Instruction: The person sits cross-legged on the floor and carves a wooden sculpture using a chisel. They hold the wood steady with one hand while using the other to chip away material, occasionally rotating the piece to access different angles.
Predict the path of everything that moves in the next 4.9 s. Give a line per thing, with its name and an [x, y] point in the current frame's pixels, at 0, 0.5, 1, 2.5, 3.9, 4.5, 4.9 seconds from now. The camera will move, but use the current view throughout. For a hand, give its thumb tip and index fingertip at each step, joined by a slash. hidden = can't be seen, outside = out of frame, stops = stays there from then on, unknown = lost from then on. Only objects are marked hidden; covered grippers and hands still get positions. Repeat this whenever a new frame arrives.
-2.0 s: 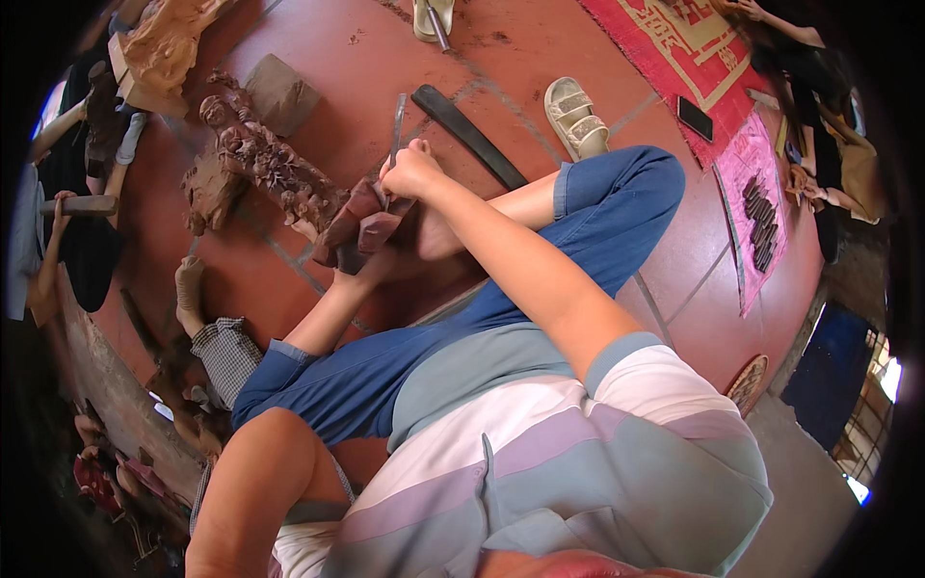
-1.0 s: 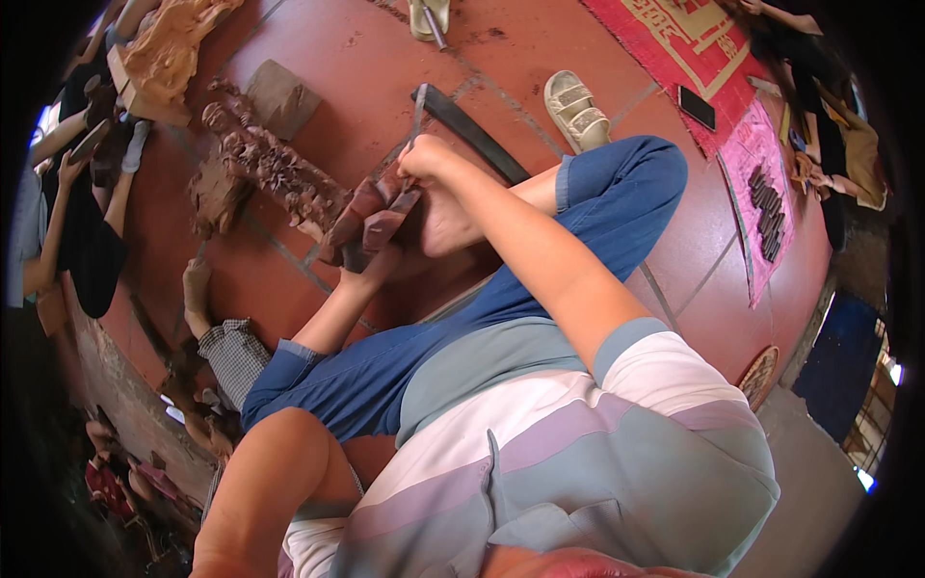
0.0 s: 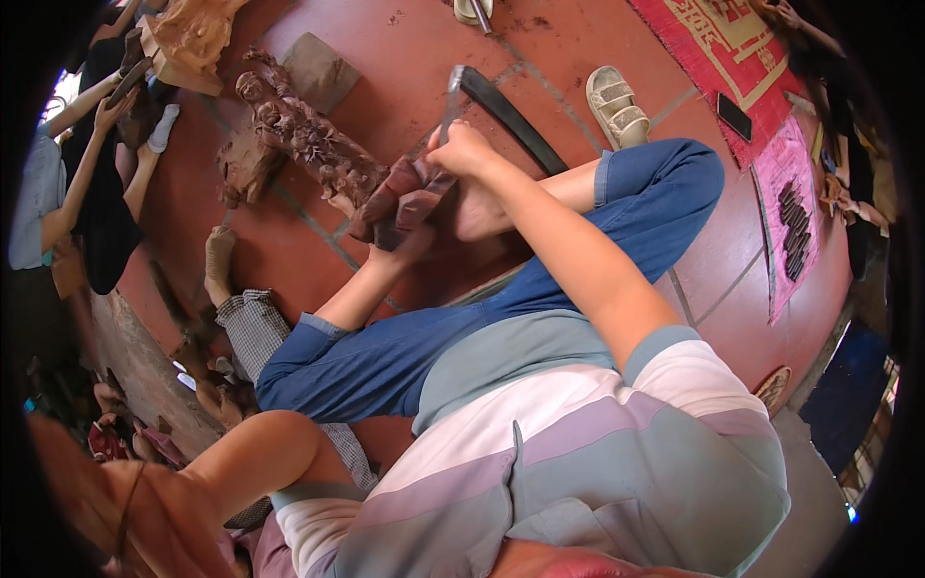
flat metal chisel blade: [448, 110] [453, 113] [444, 113] [522, 245] [497, 218] [490, 215] [500, 219]
left hand: [420, 217]/[429, 199] [423, 213]/[432, 195] [428, 202]/[436, 190] [474, 233]/[470, 229] [473, 212]/[460, 195] [467, 209]/[455, 193] [480, 218]/[470, 201]
right hand: [430, 158]/[434, 152] [428, 162]/[431, 157] [434, 147]/[439, 142] [502, 256]/[491, 246] [478, 221]/[473, 223] [476, 222]/[473, 224] [485, 224]/[482, 226]

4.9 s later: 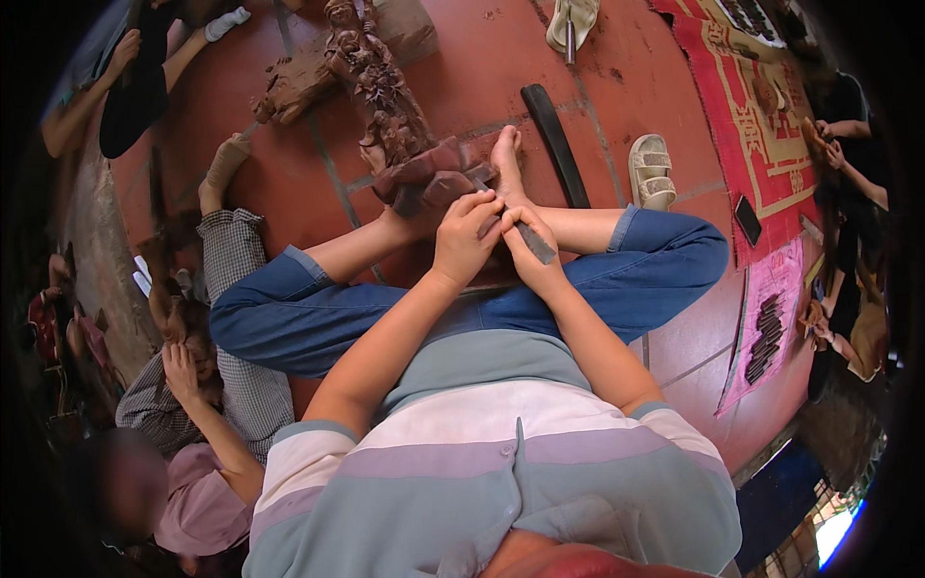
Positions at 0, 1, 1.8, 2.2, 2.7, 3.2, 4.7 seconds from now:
flat metal chisel blade: [520, 228] [534, 221] [530, 216] [530, 210] [532, 223] [518, 215] [523, 223]
right hand: [505, 227]/[502, 228] [515, 218]/[518, 221] [510, 215]/[514, 219] [509, 206]/[512, 208] [513, 221]/[513, 225] [502, 215]/[502, 218] [507, 223]/[507, 226]

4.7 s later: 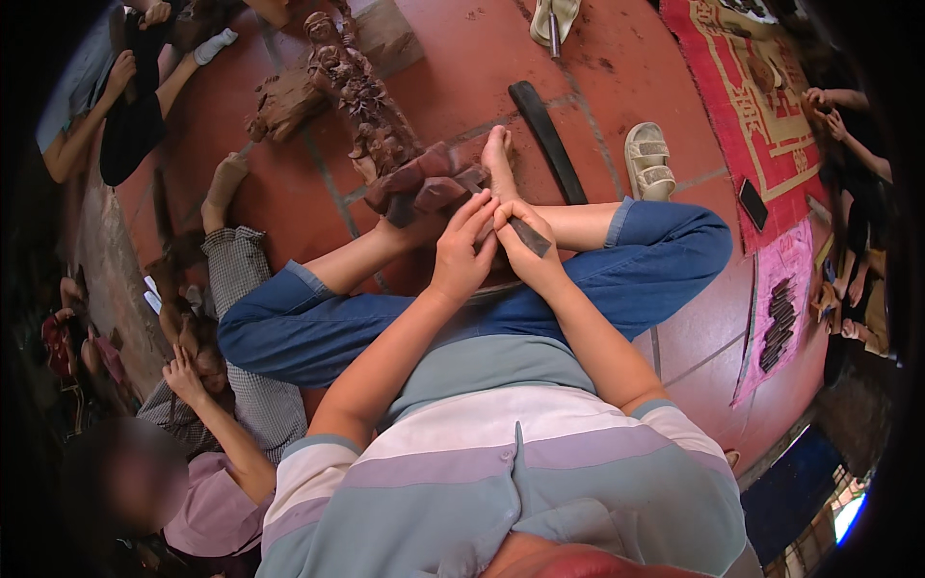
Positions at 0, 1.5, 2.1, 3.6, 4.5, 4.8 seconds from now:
flat metal chisel blade: [516, 224] [520, 229] [520, 218] [518, 218] [531, 224] [542, 213]
left hand: [494, 231]/[497, 200] [502, 247]/[509, 206] [503, 242]/[503, 197] [501, 240]/[497, 197] [511, 249]/[508, 202] [522, 247]/[517, 194]
right hand: [500, 225]/[500, 228] [504, 227]/[506, 235] [499, 216]/[503, 220] [502, 218]/[505, 225] [514, 225]/[517, 231] [516, 210]/[522, 210]

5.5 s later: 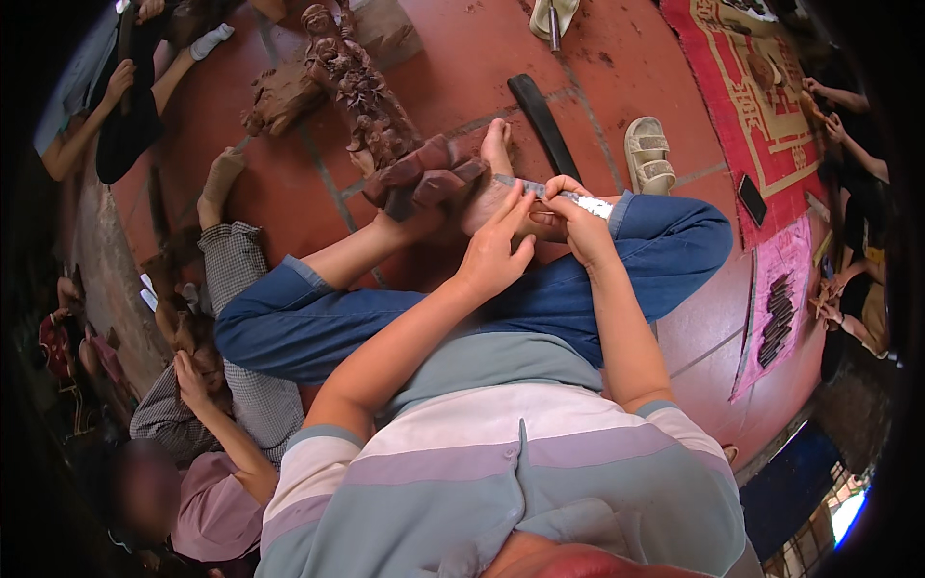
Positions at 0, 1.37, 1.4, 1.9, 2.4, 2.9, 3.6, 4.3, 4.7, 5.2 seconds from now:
flat metal chisel blade: [556, 195] [534, 147] [535, 146] [516, 143] [538, 142] [519, 143] [541, 144] [523, 140] [538, 145] [536, 133]
left hand: [532, 244]/[532, 191] [373, 211]/[366, 214] stops
right hand: [544, 192]/[544, 189] [493, 155]/[497, 155] [496, 154]/[499, 154] [476, 162]/[481, 160] [497, 150]/[497, 149] [478, 164]/[480, 162] [492, 154]/[497, 153] [480, 160]/[484, 158] [487, 158]/[492, 154] [489, 151]/[493, 150]

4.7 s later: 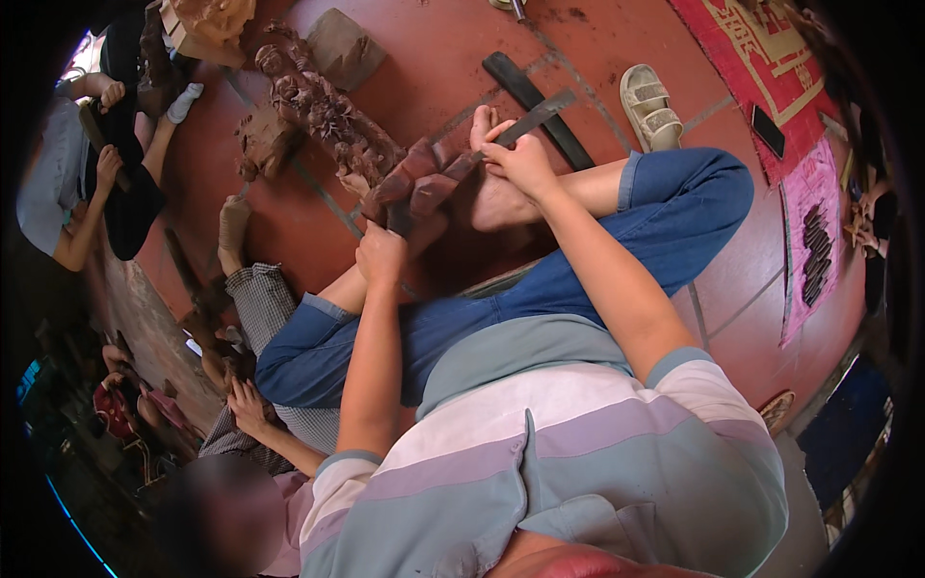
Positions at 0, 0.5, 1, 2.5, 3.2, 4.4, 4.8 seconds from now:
flat metal chisel blade: [529, 123] [523, 112] [524, 117] [522, 176] [468, 253] [485, 234] [478, 235]
left hand: [384, 231]/[376, 228] [383, 232]/[377, 229] [385, 231]/[376, 230] [488, 260]/[487, 244] [410, 235]/[416, 236] [446, 229]/[439, 224] [441, 232]/[434, 226]
right hand: [481, 149]/[484, 144] [481, 142]/[484, 139] [482, 141]/[490, 139] [478, 192]/[482, 177] [436, 263]/[436, 249] [455, 236]/[463, 233] [450, 237]/[458, 234]

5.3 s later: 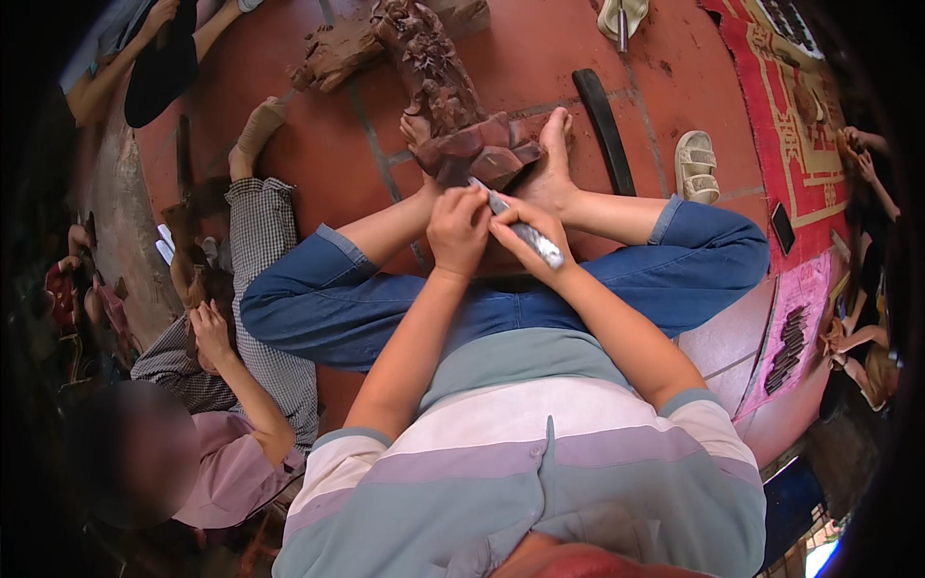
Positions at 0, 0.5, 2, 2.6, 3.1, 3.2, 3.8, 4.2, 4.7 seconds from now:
flat metal chisel blade: [517, 225] [508, 226] [507, 231] [505, 239] [490, 217] [494, 228] [489, 228] [497, 238] [501, 223]
left hand: [484, 206]/[483, 196] [480, 203]/[478, 194] [474, 210]/[471, 199] [477, 217]/[476, 202] [459, 197]/[458, 181] [466, 209]/[466, 194] [466, 211]/[462, 195] [474, 221]/[470, 208] [470, 202]/[465, 191]
right hand: [497, 230]/[497, 222] [501, 241]/[489, 216] [495, 234]/[484, 224] [490, 247]/[482, 236] [476, 226]/[468, 209] [483, 239]/[474, 224] [476, 238]/[469, 225] [483, 248]/[473, 235] [487, 230]/[476, 216]

